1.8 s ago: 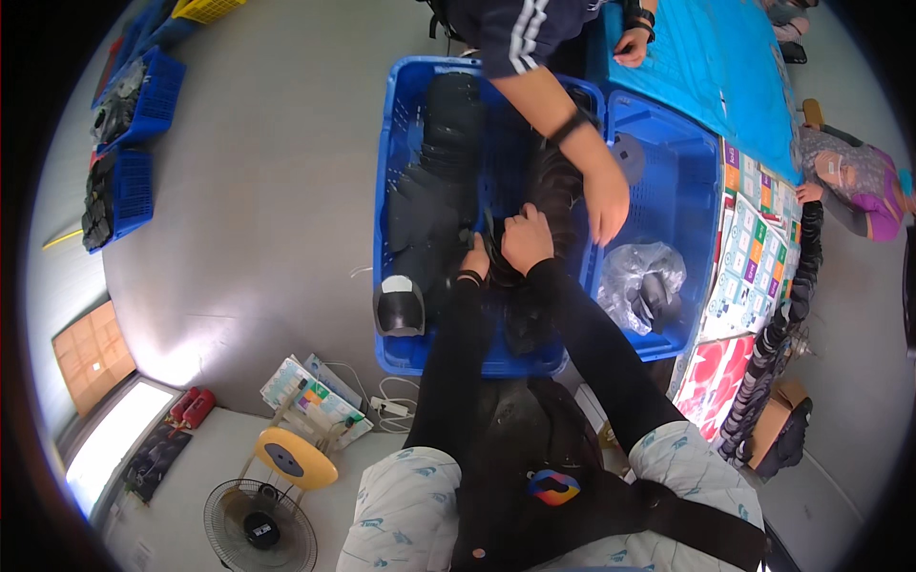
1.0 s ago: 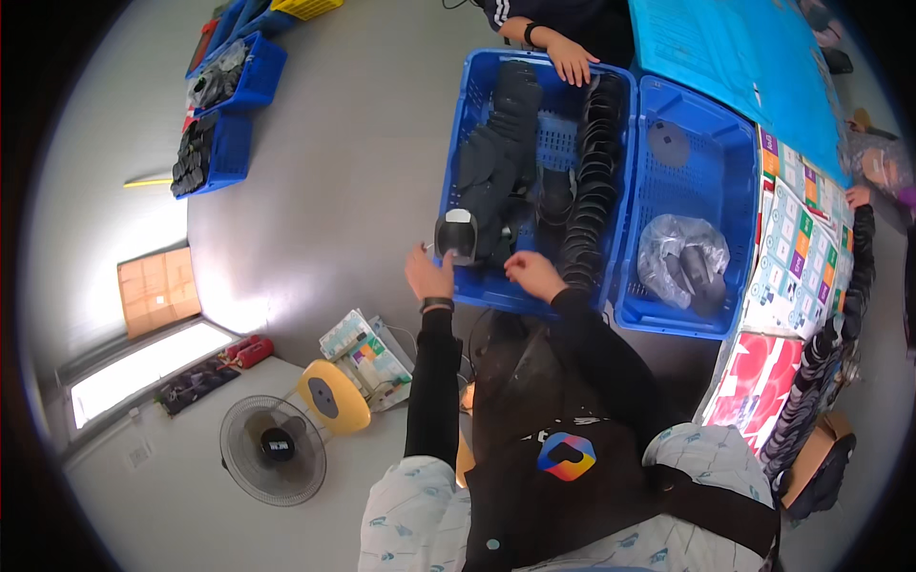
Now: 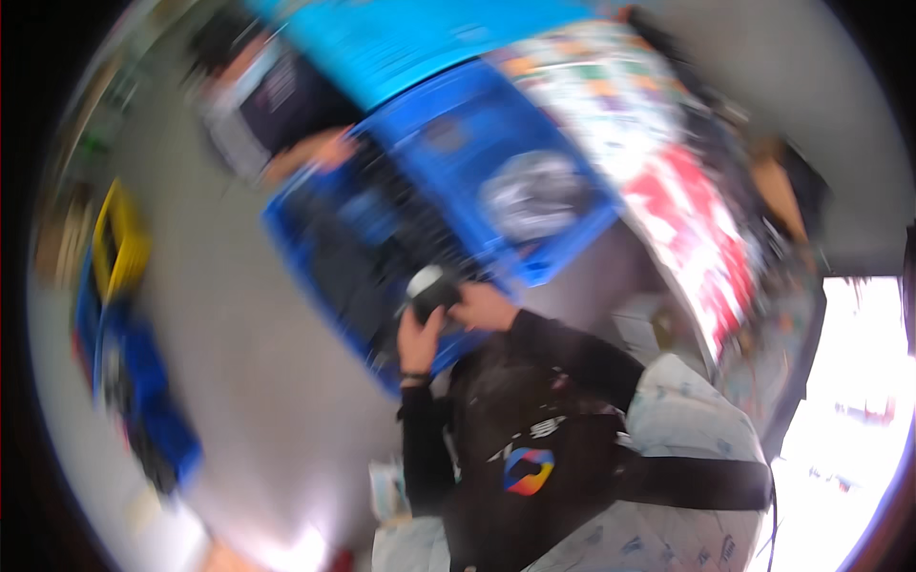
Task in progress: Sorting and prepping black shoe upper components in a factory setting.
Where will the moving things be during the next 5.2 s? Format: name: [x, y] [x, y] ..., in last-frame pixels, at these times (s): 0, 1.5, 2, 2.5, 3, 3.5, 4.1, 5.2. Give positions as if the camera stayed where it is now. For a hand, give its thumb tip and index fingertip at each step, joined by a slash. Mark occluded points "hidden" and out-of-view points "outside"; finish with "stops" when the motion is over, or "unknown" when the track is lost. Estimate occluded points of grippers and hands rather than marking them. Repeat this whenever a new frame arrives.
black shoe heel piece with white tab: [432, 293] [697, 308] [698, 287] [705, 236] [671, 210] [678, 205] [602, 259] [619, 221]
black spray gun with hoses: hidden [747, 328] [747, 328] [747, 328] [747, 328] [747, 328] [747, 328] [734, 309]
left hand: [437, 311]/[428, 298] [569, 128]/[553, 137] [570, 155]/[552, 166] [714, 215]/[710, 210] [693, 202]/[685, 195] [705, 214]/[699, 213] [641, 245]/[633, 237] [650, 211]/[640, 207]
right hand: [447, 313]/[450, 301] [721, 295]/[721, 295] [717, 275]/[719, 274] [723, 217]/[718, 218] [744, 211]/[753, 200] [731, 227]/[731, 223] [700, 295]/[689, 298] [730, 323]/[731, 310]

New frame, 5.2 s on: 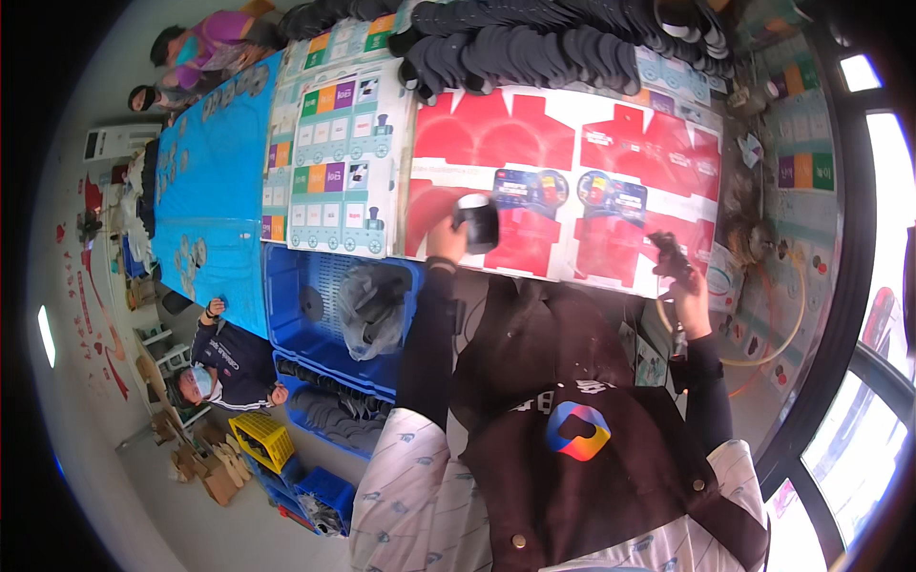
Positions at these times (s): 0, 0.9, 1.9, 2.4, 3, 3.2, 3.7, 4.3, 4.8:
black shoe heel piece with white tab: [478, 223] [489, 205] stops
black spray gun with hoses: [670, 260] [524, 207] [535, 213] [531, 226] [535, 232] [527, 223] [526, 239] [519, 229] [521, 204]
left hand: [467, 222]/[457, 225] [483, 209]/[479, 207] [482, 206]/[479, 204] [483, 206]/[481, 204] [490, 206]/[484, 203] [487, 205]/[484, 203] [490, 205]/[486, 204] [480, 206]/[472, 205] [463, 203]/[463, 204]
right hand: [673, 286]/[670, 258] [536, 221]/[536, 217] [547, 226]/[548, 224] [541, 231]/[542, 229] [547, 242]/[548, 238] [535, 238]/[537, 237] [535, 246]/[535, 242] [524, 249]/[524, 238] [521, 221]/[522, 213]

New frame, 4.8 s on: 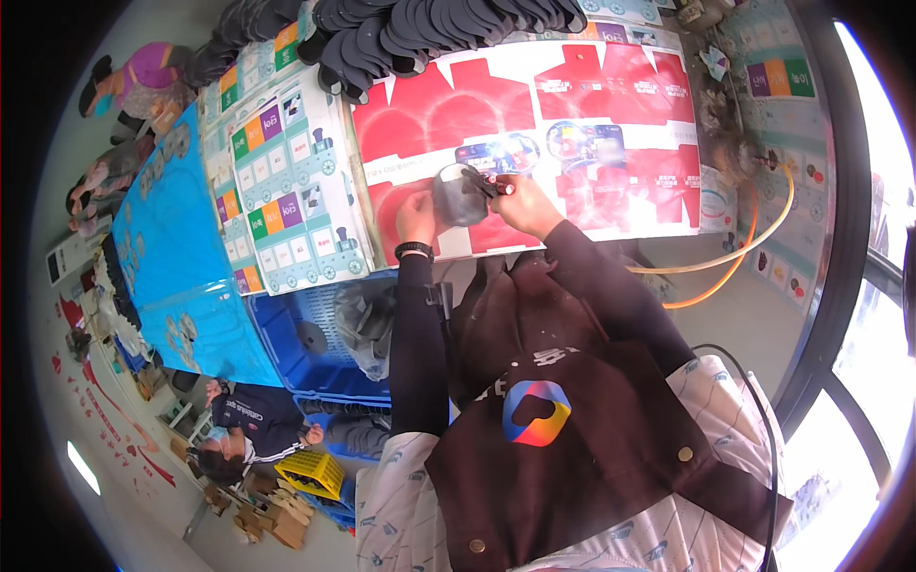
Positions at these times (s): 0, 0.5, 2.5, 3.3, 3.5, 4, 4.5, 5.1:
black shoe heel piece with white tab: [459, 196] [451, 195] [248, 136] [236, 145] stops
black spray gun with hoses: [488, 184] [480, 197] [600, 169] [620, 154] [610, 152] [603, 153] [617, 159] [595, 188]
left hand: [424, 196]/[425, 195] [397, 210]/[399, 205] [254, 149]/[251, 159] [382, 378]/[388, 367] [414, 419]/[419, 408] [437, 447]/[440, 462] [383, 442]/[396, 455] [384, 433]/[394, 451]
right hand: [493, 201]/[491, 190] [491, 206]/[484, 197] [600, 189]/[589, 166] [630, 170]/[616, 161] [622, 170]/[608, 167] [623, 173]/[606, 165] [641, 181]/[632, 174] [621, 211]/[610, 202]

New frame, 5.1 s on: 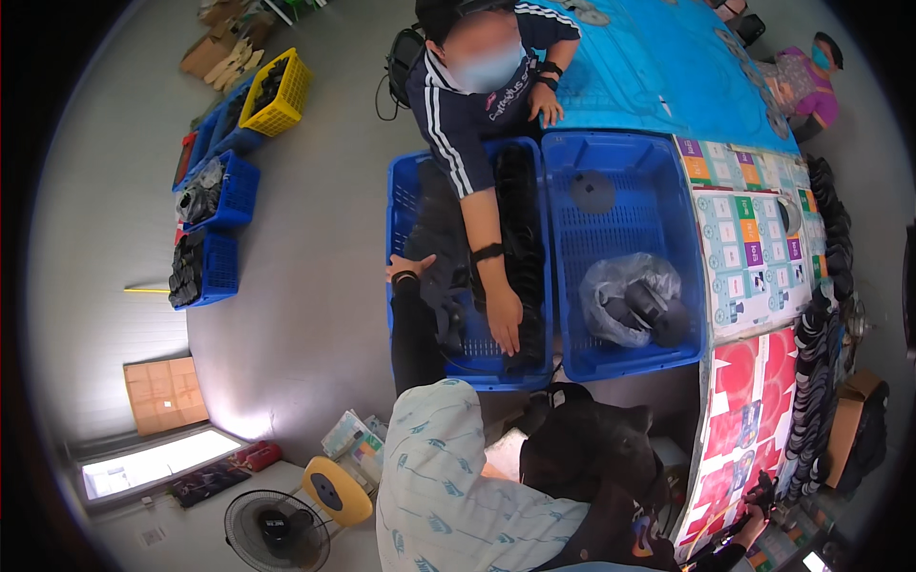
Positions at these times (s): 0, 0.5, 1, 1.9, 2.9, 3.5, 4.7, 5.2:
black shoe heel piece with white tab: hidden [356, 303] [718, 410] [772, 420] [773, 423] [770, 426] [773, 428] [774, 437]
black spray gun with hoses: [761, 493] [765, 490] [752, 487] [764, 444] [753, 443] [763, 443] [744, 450] [762, 443]
left hand: [434, 259]/[389, 262] [369, 283]/[350, 296] [663, 382]/[649, 381] [734, 397]/[729, 389] [736, 398]/[732, 392] [735, 398]/[731, 391] [738, 401]/[735, 388] [738, 388]/[733, 382]
right hand: [751, 508]/[752, 502] [754, 507]/[757, 495] [742, 495]/[745, 487] [760, 455]/[758, 451] [753, 450]/[748, 448] [760, 453]/[756, 449] [742, 459]/[740, 454] [758, 452]/[754, 447]

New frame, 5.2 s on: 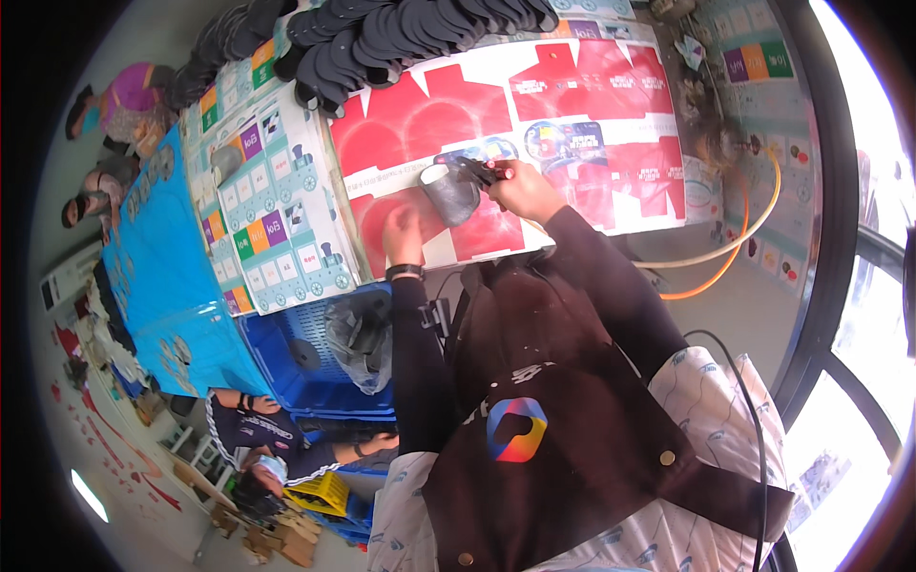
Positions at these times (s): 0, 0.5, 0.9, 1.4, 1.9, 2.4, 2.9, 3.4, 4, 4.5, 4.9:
black shoe heel piece with white tab: [449, 193] [449, 193] [449, 193] [447, 193] [250, 224] [218, 217] [225, 207] stops
black shoe heel piece with white tab: hidden hidden hidden hidden hidden hidden hidden hidden [386, 471] [408, 365] [440, 202]
black spray gun with hoses: [481, 172] [468, 182] [468, 198] [505, 175] [559, 167] [545, 172] [500, 155] [517, 213] [530, 258] [541, 228] [526, 214]
left hand: [414, 207]/[411, 207] [373, 241]/[374, 239] [379, 227]/[380, 226] [417, 207]/[413, 214] [270, 239]/[271, 237] [224, 231]/[226, 230] [408, 402]/[409, 402] [412, 460]/[417, 477] [388, 464]/[398, 478] [398, 381]/[399, 361] [423, 208]/[422, 214]
right hand: [492, 186]/[488, 184] [487, 197]/[481, 192] [488, 211]/[484, 212] [525, 189]/[519, 180] [574, 190]/[553, 171] [561, 199]/[539, 181] [534, 173]/[521, 171] [557, 233]/[539, 222] [555, 275]/[543, 262] [554, 250]/[534, 236] [532, 237]/[524, 214]

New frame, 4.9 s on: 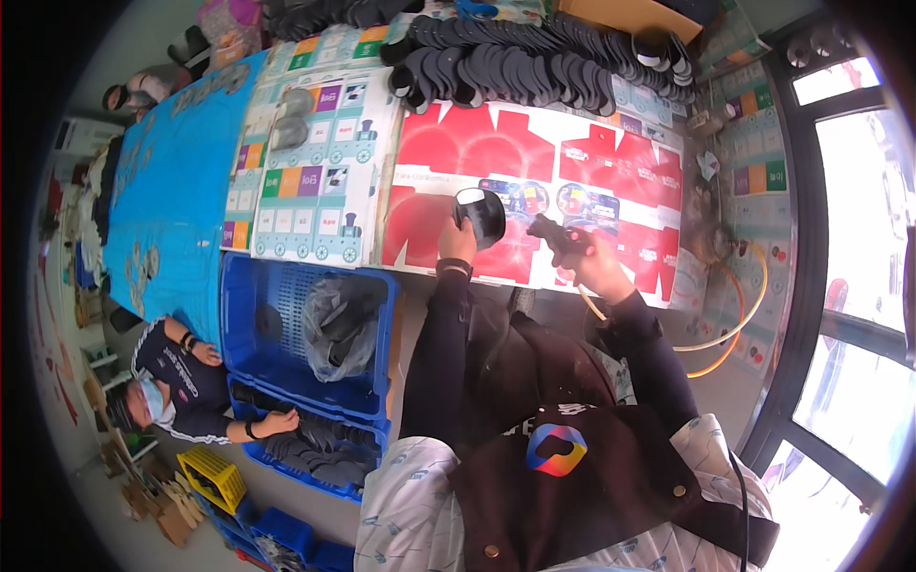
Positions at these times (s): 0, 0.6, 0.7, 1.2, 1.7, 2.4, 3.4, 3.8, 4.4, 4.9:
black shoe heel piece with white tab: [479, 216] [507, 201] [511, 198] [476, 218] [487, 211] stops
black spray gun with hoses: [560, 239] [557, 186] [558, 185] [593, 213] [531, 203] [518, 199] [530, 213] [531, 206] [532, 221] [533, 214]
left hand: [465, 214]/[459, 221] [489, 200]/[483, 193] [490, 198]/[482, 192] [467, 214]/[458, 212] [479, 209]/[470, 208] [462, 208]/[460, 209] [481, 204]/[467, 208] [473, 201]/[461, 207] [468, 206]/[457, 206] [484, 208]/[463, 205]
right hand: [560, 257]/[556, 240] [545, 197]/[555, 202] [545, 194]/[556, 202] [591, 228]/[589, 222] [540, 213]/[538, 214] [522, 207]/[523, 208] [540, 221]/[541, 220] [533, 219]/[534, 219] [538, 233]/[535, 233] [542, 227]/[543, 226]

